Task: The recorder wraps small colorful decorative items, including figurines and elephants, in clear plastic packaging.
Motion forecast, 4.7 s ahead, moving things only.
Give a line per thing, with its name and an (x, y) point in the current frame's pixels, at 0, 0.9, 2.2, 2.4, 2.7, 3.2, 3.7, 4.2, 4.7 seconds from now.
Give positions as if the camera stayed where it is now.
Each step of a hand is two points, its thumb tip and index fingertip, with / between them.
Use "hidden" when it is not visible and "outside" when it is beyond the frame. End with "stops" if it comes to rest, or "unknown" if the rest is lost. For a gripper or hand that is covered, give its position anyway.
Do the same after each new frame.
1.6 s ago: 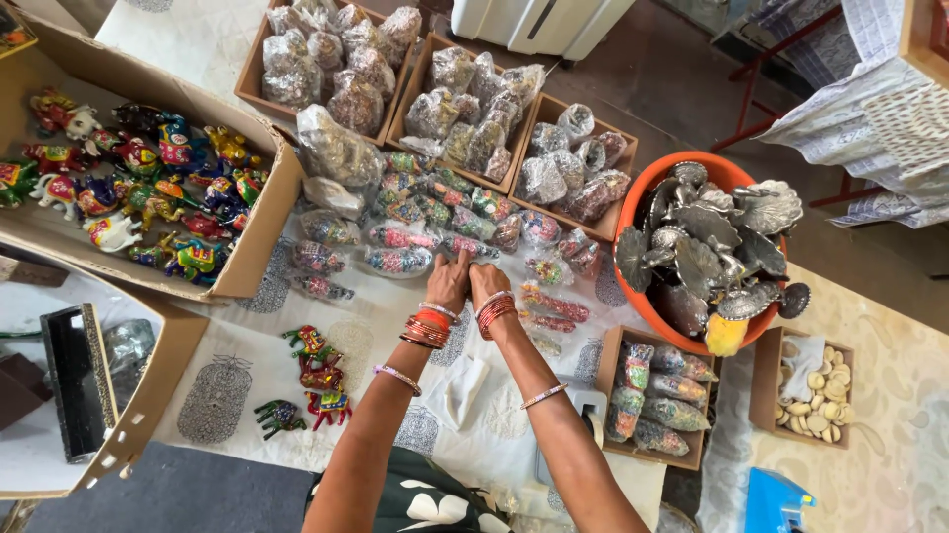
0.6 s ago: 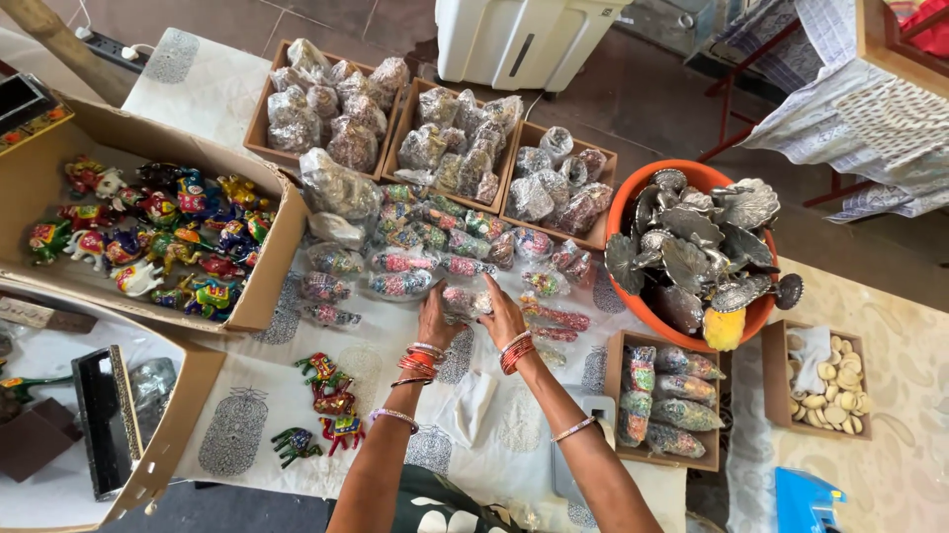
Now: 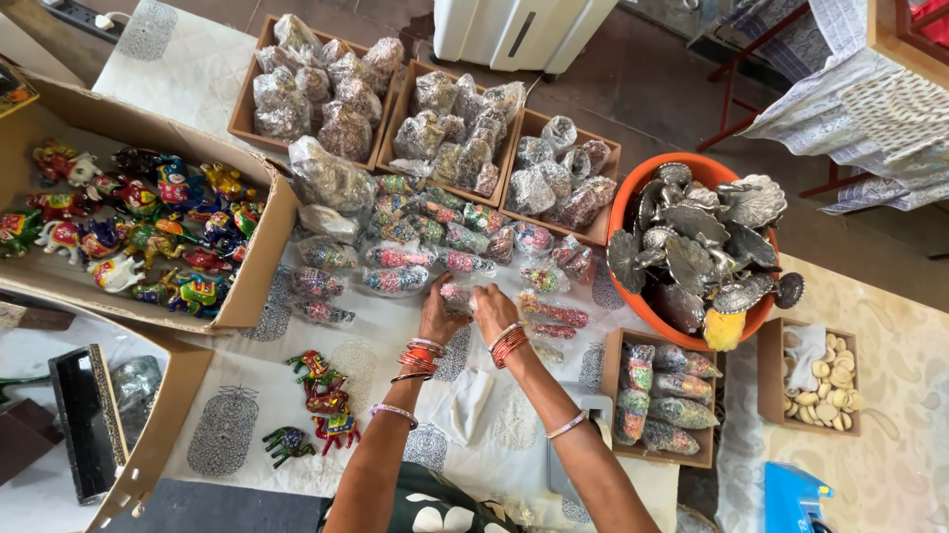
plastic-wrapped pinkish figurine: (457, 298) (466, 295) (479, 297) (480, 297) (479, 305) stops
dark red painted animal figurine: (326, 400) (326, 400) (326, 400) (326, 400) (326, 400) (326, 400) (326, 400) (349, 396) (363, 402)
left hand: (470, 319)/(447, 272) (471, 308)/(455, 280) (462, 299)/(469, 269) (457, 296)/(473, 269) (457, 318)/(469, 284) (382, 397)/(385, 371) (342, 421)/(317, 396) (356, 404)/(319, 370) (378, 411)/(348, 380)
right hand: (479, 305)/(478, 287) (479, 309)/(483, 266) (489, 297)/(490, 278) (479, 304)/(486, 271) (478, 312)/(497, 262) (482, 330)/(505, 281) (465, 390)/(484, 351) (447, 428)/(457, 389) (492, 439)/(475, 412)

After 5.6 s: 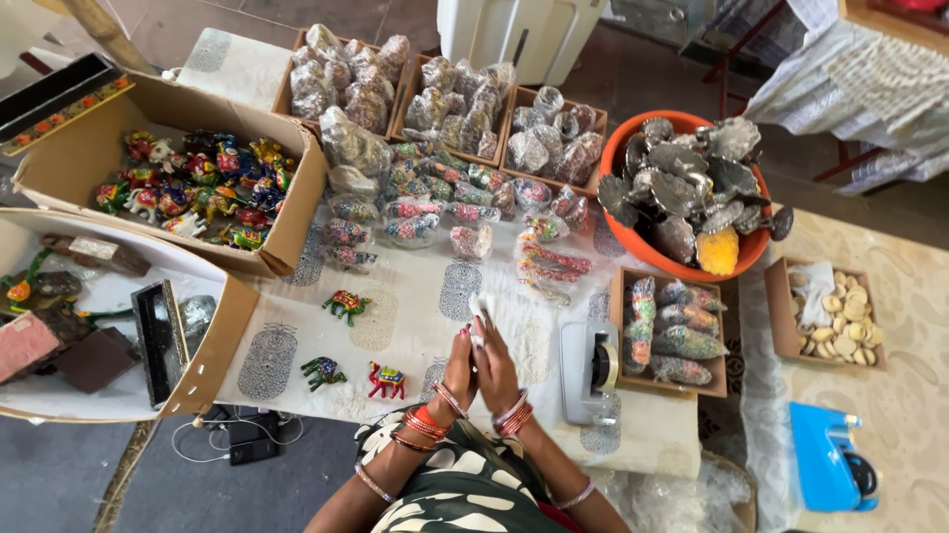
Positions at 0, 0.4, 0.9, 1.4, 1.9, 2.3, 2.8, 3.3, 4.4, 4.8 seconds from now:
white wiping cloth: (477, 309) (498, 303) (502, 302) (506, 301) (502, 301) (480, 315) (478, 316) (479, 317) (474, 327) (464, 317)
dark red painted animal figurine: (455, 348) (490, 349) (485, 347) (486, 346) (486, 346) hidden hidden hidden (455, 333) (448, 326)
left hand: (462, 334)/(478, 328) (487, 330)/(496, 333) (481, 325)/(489, 323) (482, 324)/(486, 328) (474, 334)/(482, 336) (466, 329)/(488, 323) (464, 323)/(482, 318) (463, 322)/(476, 318) (460, 318)/(449, 317) (452, 313)/(450, 307)
right hand: (478, 347)/(478, 315) (497, 325)/(500, 297) (495, 329)/(499, 299) (498, 328)/(505, 296) (495, 329)/(501, 296) (477, 347)/(481, 309) (475, 347)/(480, 308) (473, 351)/(480, 313) (503, 339)/(489, 334) (473, 359)/(468, 338)

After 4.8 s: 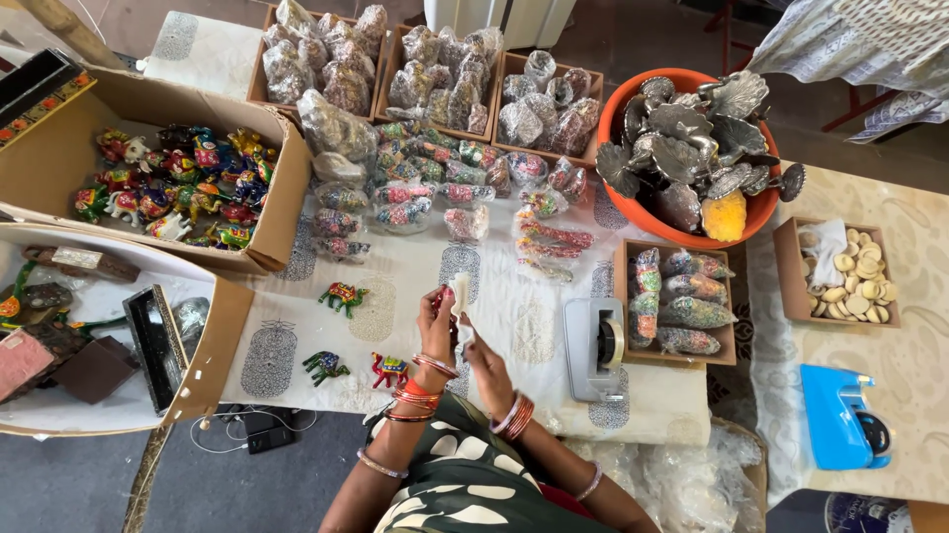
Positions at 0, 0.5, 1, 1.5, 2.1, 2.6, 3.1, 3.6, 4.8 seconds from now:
dark red painted animal figurine: (445, 311) hidden hidden hidden (448, 317) (443, 309) (452, 293) hidden (481, 306)
left hand: (449, 296)/(447, 290) (436, 295)/(456, 287) (445, 301)/(468, 298) (421, 282)/(457, 294) (443, 290)/(461, 294) (422, 280)/(452, 293) (439, 287)/(463, 291) (455, 306)/(473, 296) (456, 306)/(481, 304)
right hand: (472, 343)/(466, 322) (462, 355)/(454, 323) (463, 351)/(462, 320) (453, 351)/(451, 323) (462, 342)/(465, 311) (459, 344)/(460, 313) (451, 345)/(457, 303) (459, 352)/(470, 297) (456, 373)/(464, 317)

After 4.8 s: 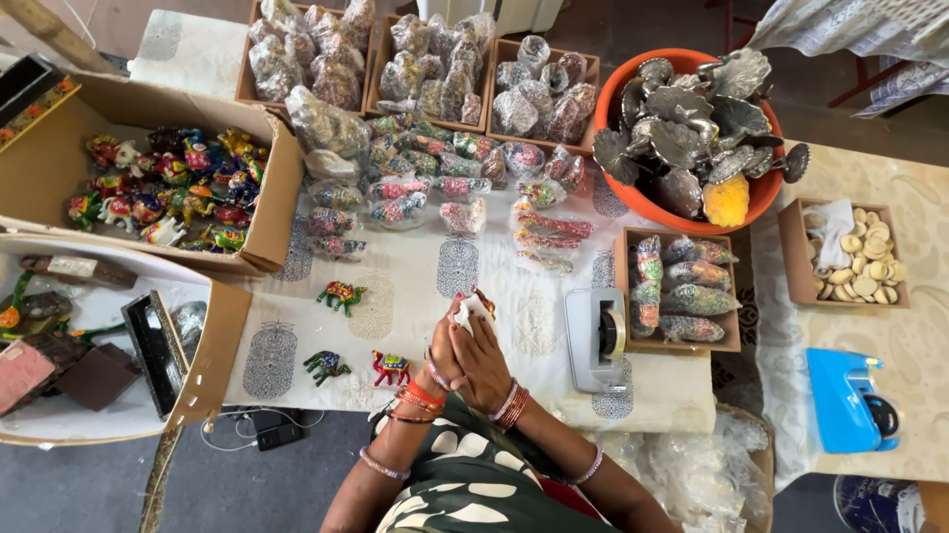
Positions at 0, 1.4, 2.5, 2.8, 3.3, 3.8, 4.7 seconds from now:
white wiping cloth: (472, 309) (491, 276) (514, 296) (498, 306) (488, 316) (486, 310) (497, 288)
dark red painted animal figurine: (480, 303) hidden (489, 318) (483, 306) (466, 292) (468, 289) (482, 293)
left hand: (455, 304)/(481, 301) (468, 303)/(481, 304) (482, 312)/(489, 292) (478, 306)/(481, 285) (467, 298)/(465, 277) (468, 296)/(464, 273) (477, 293)/(480, 277)
right hand: (456, 375)/(462, 317) (476, 328)/(490, 276) (508, 309)/(505, 298) (495, 319)/(498, 291) (484, 328)/(489, 296) (487, 323)/(488, 292) (494, 304)/(495, 274)

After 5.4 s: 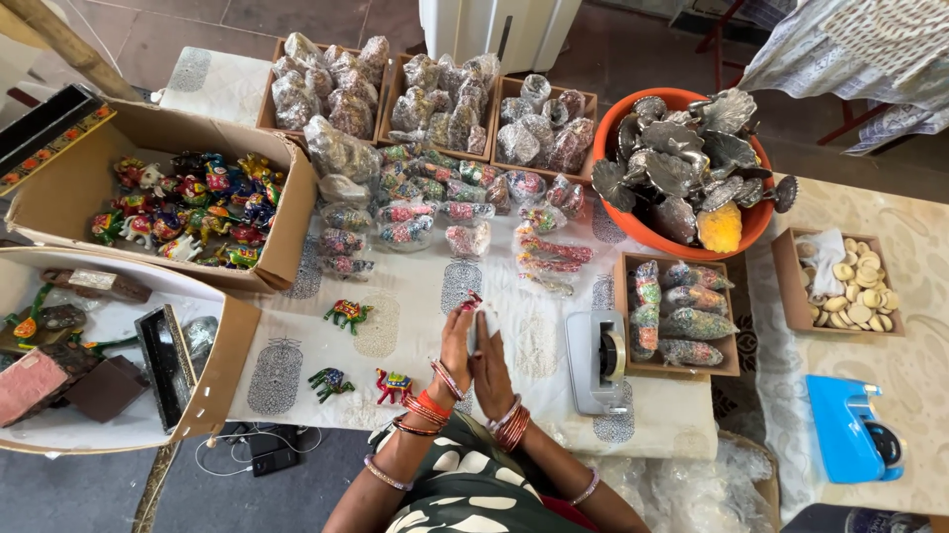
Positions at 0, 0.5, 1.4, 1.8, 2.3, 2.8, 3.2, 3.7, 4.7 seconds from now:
white wiping cloth: (482, 326) (490, 320) (494, 346) (490, 293) (475, 296) (495, 335) (493, 321) (486, 321) (484, 306)
dark red painted animal figurine: (470, 305) (478, 307) (488, 312) (500, 316) (497, 315) (493, 315) (474, 311) (466, 310) (468, 315)
left hand: (466, 313)/(473, 307) (472, 314)/(481, 309) (487, 323)/(481, 304) (497, 328)/(495, 314) (491, 327)/(494, 316) (480, 318)/(486, 314) (464, 309)/(470, 297) (456, 309)/(461, 301) (464, 308)/(471, 299)
right hand: (478, 348)/(486, 311) (482, 345)/(490, 309) (510, 322)/(503, 303) (527, 313)/(503, 310) (525, 302)/(501, 305) (512, 307)/(500, 303) (498, 337)/(492, 318) (484, 346)/(481, 317) (491, 344)/(495, 304)

